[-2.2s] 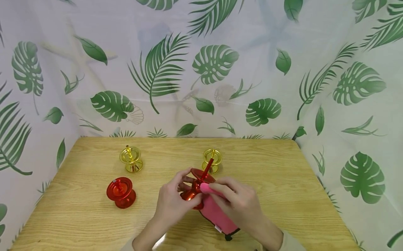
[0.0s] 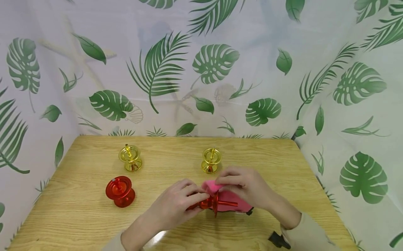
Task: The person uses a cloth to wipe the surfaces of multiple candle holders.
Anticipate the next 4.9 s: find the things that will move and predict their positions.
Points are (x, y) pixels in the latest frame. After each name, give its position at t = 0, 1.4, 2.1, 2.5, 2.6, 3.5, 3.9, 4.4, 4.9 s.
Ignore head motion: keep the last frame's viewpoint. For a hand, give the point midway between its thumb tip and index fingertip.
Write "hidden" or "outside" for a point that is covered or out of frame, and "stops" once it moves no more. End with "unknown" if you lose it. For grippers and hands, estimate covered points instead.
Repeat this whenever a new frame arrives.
red candle holder: (209, 202) (205, 202) (207, 202) (202, 200) (202, 200) (199, 200) (200, 200) (195, 188) (194, 176)
pink cloth with black trim: (228, 199) (227, 205) (227, 205) (214, 187) (211, 183) (210, 184) (224, 201) (223, 195) (216, 195)
left hand: (212, 196) (209, 196) (209, 196) (207, 193) (207, 193) (205, 194) (205, 194) (202, 186) (201, 171)
right hand: (223, 182) (219, 187) (219, 181) (218, 188) (218, 190) (216, 194) (219, 177) (225, 169) (226, 168)

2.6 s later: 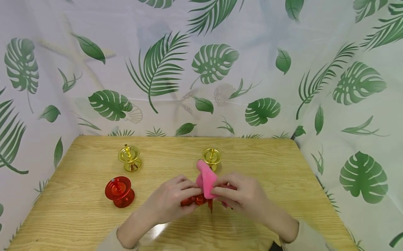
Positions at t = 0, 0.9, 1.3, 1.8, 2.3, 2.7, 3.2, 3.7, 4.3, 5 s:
red candle holder: (201, 200) (198, 200) (199, 200) (194, 188) (193, 176) (200, 176) (201, 181) (201, 182) (199, 181) (204, 184)
pink cloth with black trim: (210, 183) (209, 184) (223, 201) (222, 195) (215, 195) (215, 195) (219, 194) (217, 191) (216, 185) (220, 203)
left hand: (206, 193) (205, 194) (204, 194) (201, 186) (201, 171) (205, 172) (206, 170) (206, 173) stops
right hand: (217, 190) (215, 194) (218, 177) (224, 169) (225, 168) (224, 169) (225, 168) (220, 173) (218, 182) (222, 172)

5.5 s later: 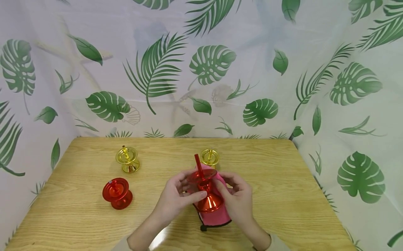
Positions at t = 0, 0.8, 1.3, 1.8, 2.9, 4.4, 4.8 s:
red candle holder: (205, 187) (200, 183) (200, 185) (204, 184) (199, 184) (176, 168) (174, 163)
pink cloth with black trim: (217, 208) (218, 187) (218, 190) (221, 196) (217, 187) (238, 200) (241, 202)
left hand: (209, 175) (206, 173) (206, 173) (205, 174) (205, 172) (183, 160) (181, 157)
right hand: (220, 173) (219, 182) (218, 182) (222, 176) (219, 186) (241, 178) (245, 180)

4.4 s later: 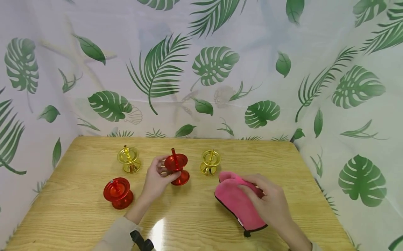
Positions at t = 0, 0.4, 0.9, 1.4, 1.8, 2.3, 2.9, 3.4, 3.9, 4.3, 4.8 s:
red candle holder: (119, 193) (119, 193) (119, 193) (119, 193) (119, 193) (119, 193) (119, 193) (119, 193) (121, 193) (125, 193) (139, 189)
left hand: (184, 161) (182, 157) (182, 156) (178, 164) (178, 168) (142, 166) (127, 179) (130, 184) (134, 185) (139, 184) (155, 180)

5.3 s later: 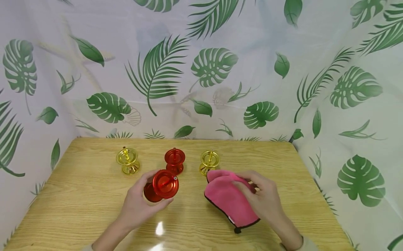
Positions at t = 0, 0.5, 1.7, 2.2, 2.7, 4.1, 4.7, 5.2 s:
red candle holder: (161, 187) (185, 187) (200, 198) (198, 198) (199, 196) (197, 197) (198, 199) (192, 196)
pink cloth with black trim: (230, 198) (225, 199) (229, 214) (211, 189) (222, 217) (209, 191) (222, 221) (225, 215)
left hand: (176, 181) (198, 181) (212, 193) (211, 194) (212, 192) (211, 192) (211, 195) (205, 192)
right hand: (237, 176) (228, 177) (214, 187) (211, 195) (211, 191) (209, 192) (210, 192) (222, 189)

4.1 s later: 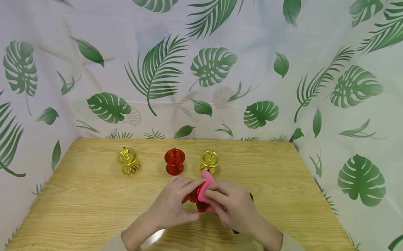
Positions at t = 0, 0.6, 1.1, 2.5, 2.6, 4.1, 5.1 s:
pink cloth with black trim: (209, 191) (221, 221) (225, 215) (212, 224) (212, 223) (214, 212) (214, 221)
right hand: (209, 191) (210, 192) (222, 189) (208, 193) (208, 193) (212, 192) (214, 193)

